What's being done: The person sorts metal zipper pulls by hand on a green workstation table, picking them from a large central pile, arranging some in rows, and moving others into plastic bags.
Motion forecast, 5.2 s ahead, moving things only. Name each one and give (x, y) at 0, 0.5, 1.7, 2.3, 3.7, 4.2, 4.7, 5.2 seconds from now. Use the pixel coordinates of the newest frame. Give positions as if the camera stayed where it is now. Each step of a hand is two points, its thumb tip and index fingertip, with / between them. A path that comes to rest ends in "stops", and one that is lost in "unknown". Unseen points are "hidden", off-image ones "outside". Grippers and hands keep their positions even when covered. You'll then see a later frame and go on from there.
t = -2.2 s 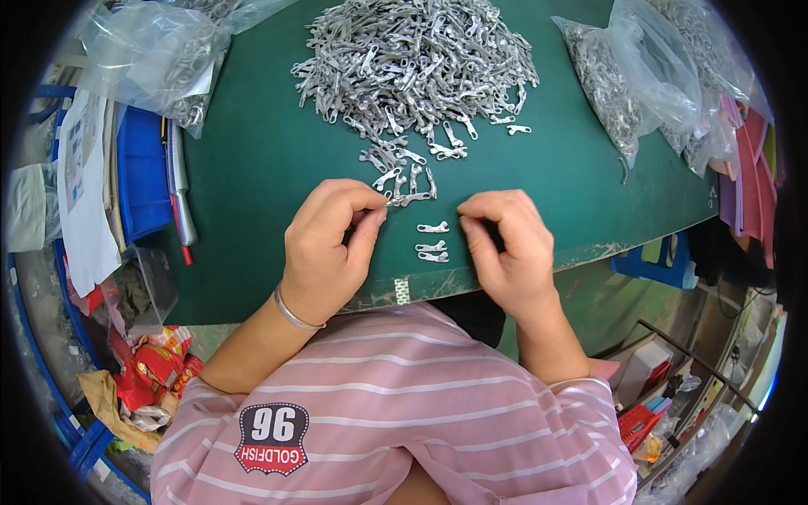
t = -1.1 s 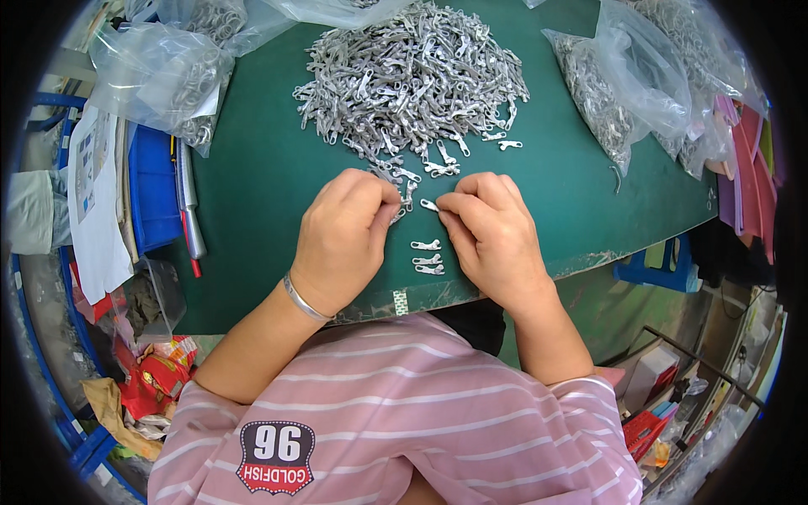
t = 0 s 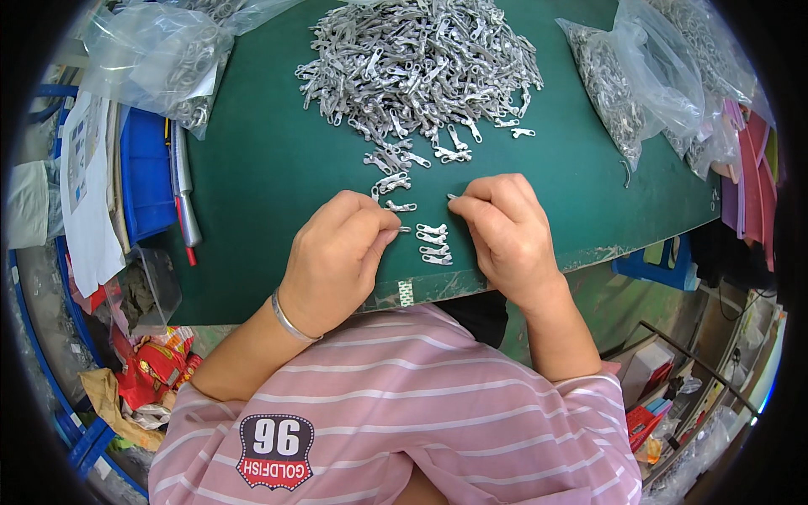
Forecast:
silver zipper pull: (403, 229) (387, 222) (370, 229) (376, 226) (398, 252) stops
silver zipper pull: (400, 206) (401, 208) (428, 220) (428, 220) (428, 220) hidden hidden hidden
left hand: (382, 231)/(390, 222) (373, 223)/(382, 211) (363, 231)/(367, 224) (359, 229)/(363, 220) (386, 254)/(389, 242) (382, 260)/(385, 248) stops
right hand: (466, 216)/(462, 204) (476, 210)/(474, 200) (516, 196)/(512, 190) (436, 211)/(430, 202) (450, 208)/(447, 202) (435, 204)/(410, 185) (435, 205)/(416, 196) (445, 198)/(445, 195)

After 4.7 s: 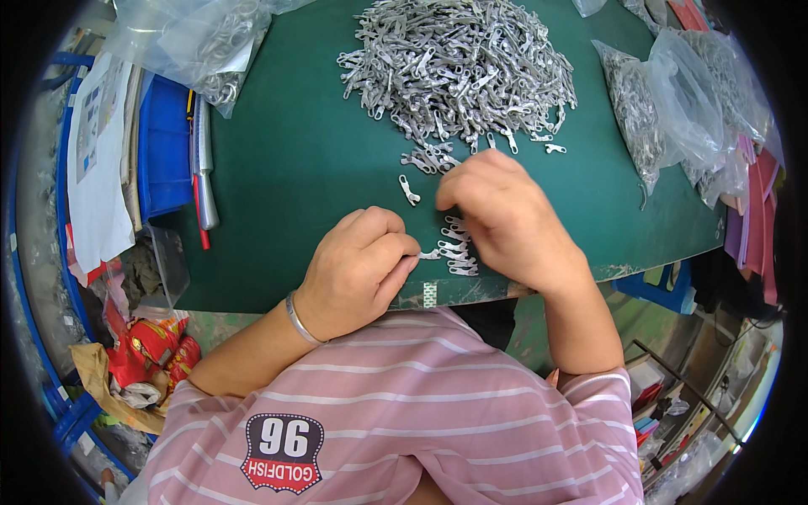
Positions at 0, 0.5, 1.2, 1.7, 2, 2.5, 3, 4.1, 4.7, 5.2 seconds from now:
silver zipper pull: hidden hidden hidden hidden (462, 161) (459, 161) (487, 199) (474, 200) hidden hidden
right hand: (465, 210)/(450, 199) (475, 203)/(478, 201) (444, 174)/(431, 161) (464, 188)/(464, 182) (500, 187)/(500, 185) (484, 184)/(483, 178) (502, 202)/(502, 190) (489, 202)/(492, 203) (494, 212)/(486, 202) (504, 191)/(497, 186)

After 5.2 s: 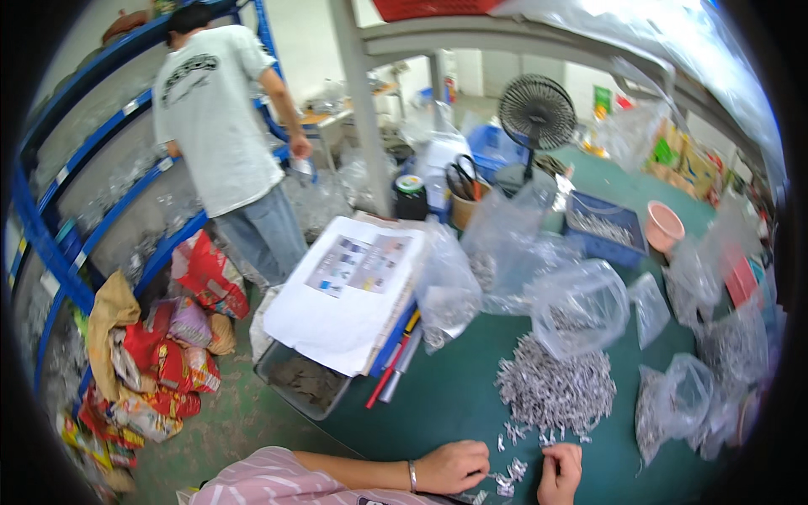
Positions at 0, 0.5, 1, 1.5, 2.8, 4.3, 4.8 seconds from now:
left hand: (483, 473)/(478, 471) (487, 474)/(483, 472) (489, 475)/(484, 475) (479, 481)/(480, 478) (472, 474)/(489, 461) (471, 447)/(481, 438) (494, 431)/(503, 421)
right hand: (547, 456)/(545, 453) (633, 413)/(639, 404) (692, 335)/(694, 323) (636, 317)/(633, 314) (503, 496)/(510, 484) (523, 433)/(522, 429) (518, 447)/(520, 443)

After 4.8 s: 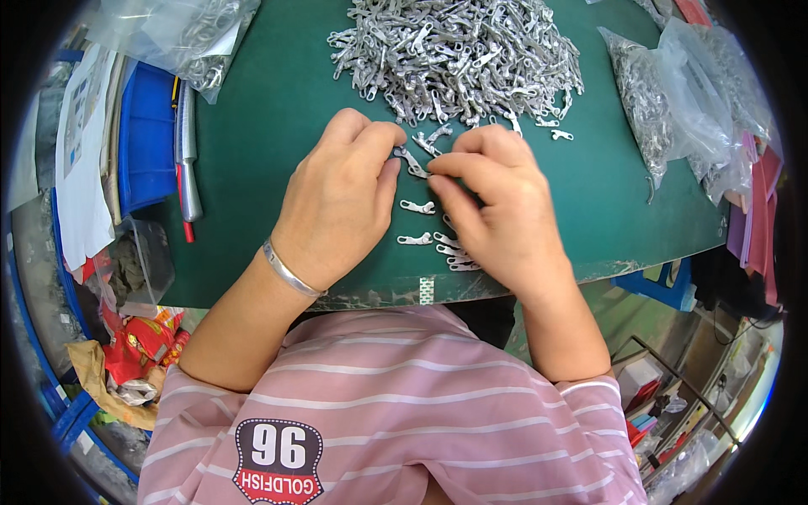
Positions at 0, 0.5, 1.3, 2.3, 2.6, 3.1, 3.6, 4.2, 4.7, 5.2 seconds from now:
silver zipper pull: (399, 151) (392, 163) (397, 177) (386, 171) (397, 182) (393, 181) (394, 190) (504, 217) (568, 203) (568, 203)
silver zipper pull: (415, 167) (424, 196) (424, 196) (424, 196) (424, 196) (443, 184) (505, 200) stops
left hand: (389, 163)/(394, 139) (379, 176)/(378, 162) (371, 182)/(387, 160) (369, 176)/(381, 164) (368, 183)/(385, 166) (359, 177)/(374, 162) (370, 187)/(375, 179) (431, 230)/(438, 211) (339, 254)/(340, 226) (346, 253)/(347, 224)
right hand: (447, 177)/(447, 169) (461, 184)/(459, 179) (453, 166)/(428, 153) (460, 192)/(459, 186) (459, 196)/(458, 191) (469, 202)/(473, 196) (541, 211)/(545, 213) (524, 215)/(530, 210) (608, 210)/(610, 203) (574, 203)/(587, 188)

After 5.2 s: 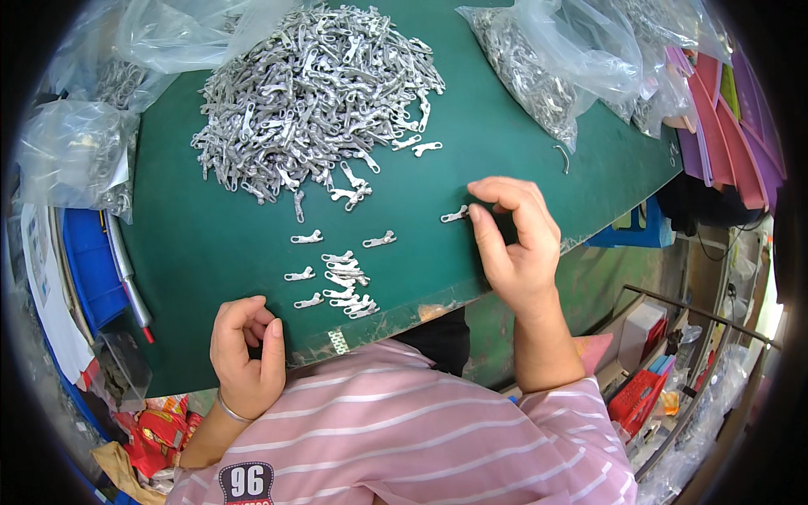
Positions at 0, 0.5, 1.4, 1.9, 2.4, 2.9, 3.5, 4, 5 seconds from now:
silver zipper pull: (299, 274) (299, 274) (299, 274) (299, 274) (297, 275) (305, 296) (305, 302) (297, 297) (308, 303)
silver zipper pull: (427, 148) (434, 171) (311, 325) (318, 321) (324, 318) (313, 325) stops
left hand: (272, 321)/(259, 298) (273, 320)/(262, 298) (288, 323)/(286, 316) (345, 365)/(314, 326) (344, 355)/(317, 320) (339, 357)/(301, 323) unknown
right hand: (471, 208)/(475, 189) (458, 180)/(453, 175) (346, 332)/(332, 335) (358, 332)/(353, 335) (351, 299)/(328, 300) (355, 293)/(336, 301) (347, 285)/(332, 293) (338, 287)/(324, 289) (343, 242)/(323, 239)

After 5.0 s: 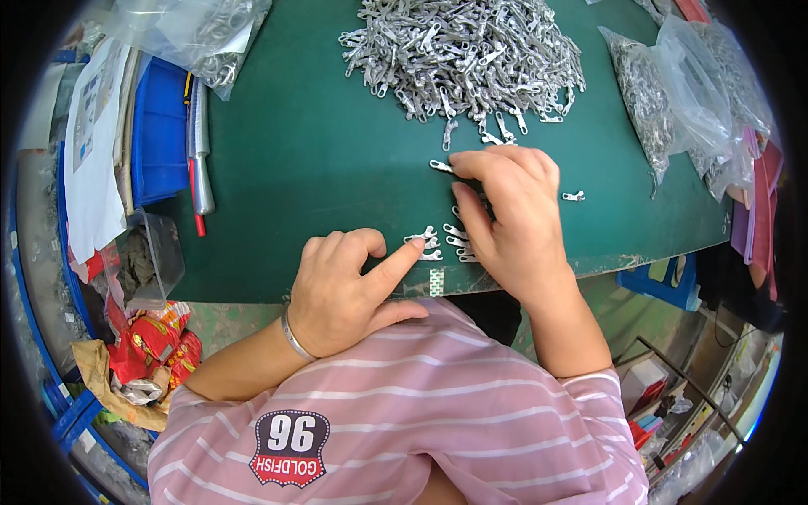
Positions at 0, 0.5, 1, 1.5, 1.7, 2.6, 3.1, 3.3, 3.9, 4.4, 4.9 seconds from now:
silver zipper pull: hidden hidden hidden (473, 258) (473, 258) (450, 276) (447, 280) (459, 265) stops
silver zipper pull: (443, 167) (424, 217) (424, 217) (417, 226) (422, 226) (423, 228) (423, 228) (423, 228) hidden hidden hidden
silver zipper pull: hidden hidden hidden hidden hidden hidden hidden hidden (483, 208) (481, 230) (484, 242)
left hand: (417, 316)/(414, 243) (413, 296)/(408, 243) (406, 293)/(420, 248) (399, 288)/(409, 228) (400, 287)/(410, 229) (416, 259)/(467, 269) (453, 336)/(480, 327) (437, 313)/(454, 304) (459, 196)/(475, 183) (445, 211)/(457, 203) (446, 218)/(459, 214)
right hand: (470, 187)/(462, 175) (471, 232)/(458, 221) (460, 246)/(447, 238) (505, 251)/(498, 242) (501, 274)/(499, 268) (464, 304)/(458, 286) (467, 302)/(463, 283) (483, 274)/(480, 260) (485, 231)/(490, 222) (496, 246)/(497, 240) (520, 214)/(519, 207)

